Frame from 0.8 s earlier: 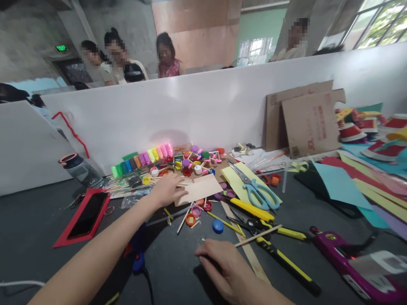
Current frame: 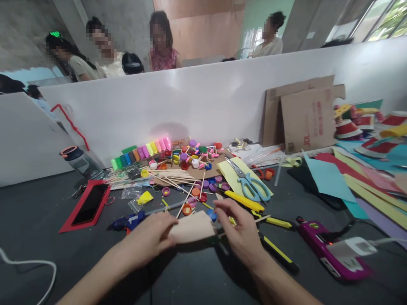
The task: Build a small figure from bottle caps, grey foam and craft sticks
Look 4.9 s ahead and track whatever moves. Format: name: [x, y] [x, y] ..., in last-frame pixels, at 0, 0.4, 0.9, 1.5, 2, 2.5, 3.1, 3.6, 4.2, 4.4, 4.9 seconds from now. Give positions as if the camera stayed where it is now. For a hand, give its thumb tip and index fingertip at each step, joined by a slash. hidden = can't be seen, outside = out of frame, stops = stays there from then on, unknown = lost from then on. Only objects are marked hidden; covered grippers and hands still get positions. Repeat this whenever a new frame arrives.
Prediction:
notched cardboard piece: [192, 228] [188, 252] stops
bundle of wooden sticks: [173, 179] [173, 179] [176, 170] [173, 169] [169, 166] [163, 165] [152, 167] [151, 166] [170, 159] [180, 140] [182, 125]
translucent hot glue stick: hidden hidden hidden [184, 189] [184, 189] [184, 189] [184, 189] [184, 189] [165, 182] [158, 165] [178, 151]
left hand: [172, 233]/[178, 224] [167, 210]/[172, 207] [178, 185]/[180, 178] [174, 185]/[175, 179] [165, 173]/[165, 168] [163, 174]/[162, 165] [146, 179]/[145, 174] [134, 174]/[132, 169] [151, 177]/[150, 173] [151, 170]/[150, 168] [181, 160]/[181, 160]
right hand: [216, 208]/[210, 207] [213, 193]/[215, 198] [199, 183]/[203, 179] [201, 180]/[204, 177] [189, 172]/[191, 168] [175, 178]/[176, 172] [171, 176]/[171, 170] [171, 176]/[171, 170] [188, 168]/[189, 163] [191, 154]/[194, 154] [178, 144]/[178, 149]

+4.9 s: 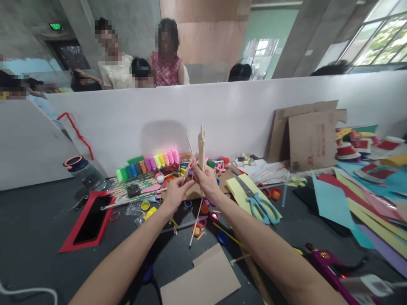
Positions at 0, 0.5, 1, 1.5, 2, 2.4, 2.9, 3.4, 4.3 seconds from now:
bundle of wooden sticks: [202, 152] [198, 166] [175, 185] [180, 185] [181, 187] [178, 185] [183, 186] [180, 187] [188, 186]
translucent hot glue stick: [188, 168] [164, 173] [149, 178] [157, 181] [149, 184] [148, 185] [147, 185] [145, 185] [156, 184]
left hand: [192, 179]/[191, 178] [172, 176]/[174, 177] [156, 173]/[162, 179] [162, 177]/[166, 183] [156, 179]/[161, 185] [157, 180]/[162, 188] [156, 180]/[162, 189] [156, 181]/[162, 189] [160, 176]/[169, 181]
right hand: [190, 164]/[189, 167] [185, 173]/[185, 170] [183, 189]/[184, 183] [193, 186]/[194, 180] [196, 190]/[197, 184] [190, 187]/[191, 181] [195, 208]/[195, 201] [194, 196]/[195, 189] [178, 207]/[179, 209]

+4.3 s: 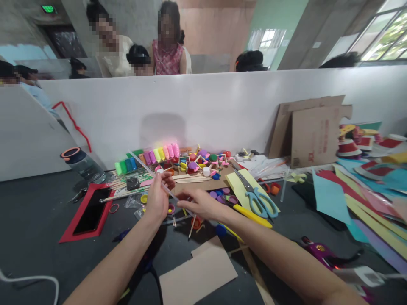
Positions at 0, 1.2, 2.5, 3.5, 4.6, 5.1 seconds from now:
translucent hot glue stick: [155, 176] hidden [274, 192] stops
green-printed chopstick wrappers: [121, 196] [121, 196] [164, 192] [211, 230] [142, 240] [145, 234]
short wooden chopstick piece: hidden hidden hidden [187, 248] [118, 259] [122, 257]
left hand: [159, 169]/[169, 174] [160, 192]/[161, 194] [163, 197]/[161, 204] [201, 251]/[199, 263] [134, 272]/[137, 276] [138, 271]/[142, 270]

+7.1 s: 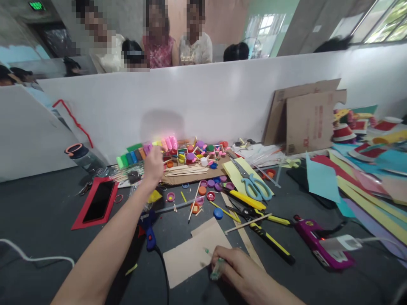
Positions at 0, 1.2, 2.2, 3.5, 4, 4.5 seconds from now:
green-printed chopstick wrappers: [216, 268] [231, 275] [235, 280] [217, 265] [208, 260] [119, 209]
dark-tipped wooden stick: [194, 202] [200, 203] [181, 169] hidden hidden hidden
right hand: [216, 260]/[217, 275] [227, 265]/[224, 273] [229, 265]/[227, 273] [233, 251]/[226, 250] [227, 257]/[231, 263] [195, 199]/[194, 199]

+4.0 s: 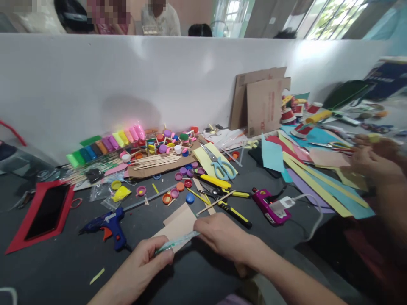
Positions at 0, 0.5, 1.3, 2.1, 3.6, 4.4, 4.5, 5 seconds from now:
green-printed chopstick wrappers: [177, 242] [66, 215] [37, 230] [32, 235] [45, 226] [64, 224] [58, 226] [67, 211]
small clear plastic bag: [114, 178] [114, 178] [114, 177] [118, 179] [92, 138] [73, 143] hidden hidden
left hand: [175, 245]/[171, 265] [82, 211]/[93, 222] [35, 225]/[46, 246] [33, 228]/[42, 246] [37, 220]/[61, 241] [47, 218]/[83, 216] [44, 219]/[77, 217] [62, 215]/[88, 217]
right hand: [196, 235]/[200, 239] [164, 187]/[164, 188] [123, 188]/[125, 181] [125, 179]/[126, 177] [100, 134]/[100, 129] [82, 148]/[91, 148] [69, 199]/[77, 192] [87, 182]/[91, 183]

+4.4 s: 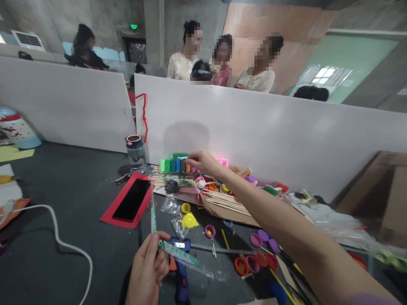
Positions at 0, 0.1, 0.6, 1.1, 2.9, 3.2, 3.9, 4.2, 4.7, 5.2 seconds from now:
green-printed chopstick wrappers: [160, 241] [157, 241] [167, 228] [138, 219] [200, 239] [211, 237] [222, 248] [222, 257] [226, 285] [231, 300]
left hand: [159, 231]/[167, 238] [158, 230]/[164, 236] [170, 235]/[176, 246] [149, 224]/[153, 228] [194, 241]/[193, 251] [213, 232]/[206, 228] [228, 251]/[221, 250] [235, 257]/[230, 255] [237, 290]/[238, 280] [228, 278]/[229, 276]
right hand: [185, 165]/[187, 167] [174, 216]/[173, 209] [184, 202]/[183, 204] [172, 204]/[174, 197] [207, 244]/[213, 251] [223, 275]/[218, 274] [223, 267]/[221, 270] [228, 257]/[225, 258] [233, 274]/[238, 292] [227, 286]/[222, 282]

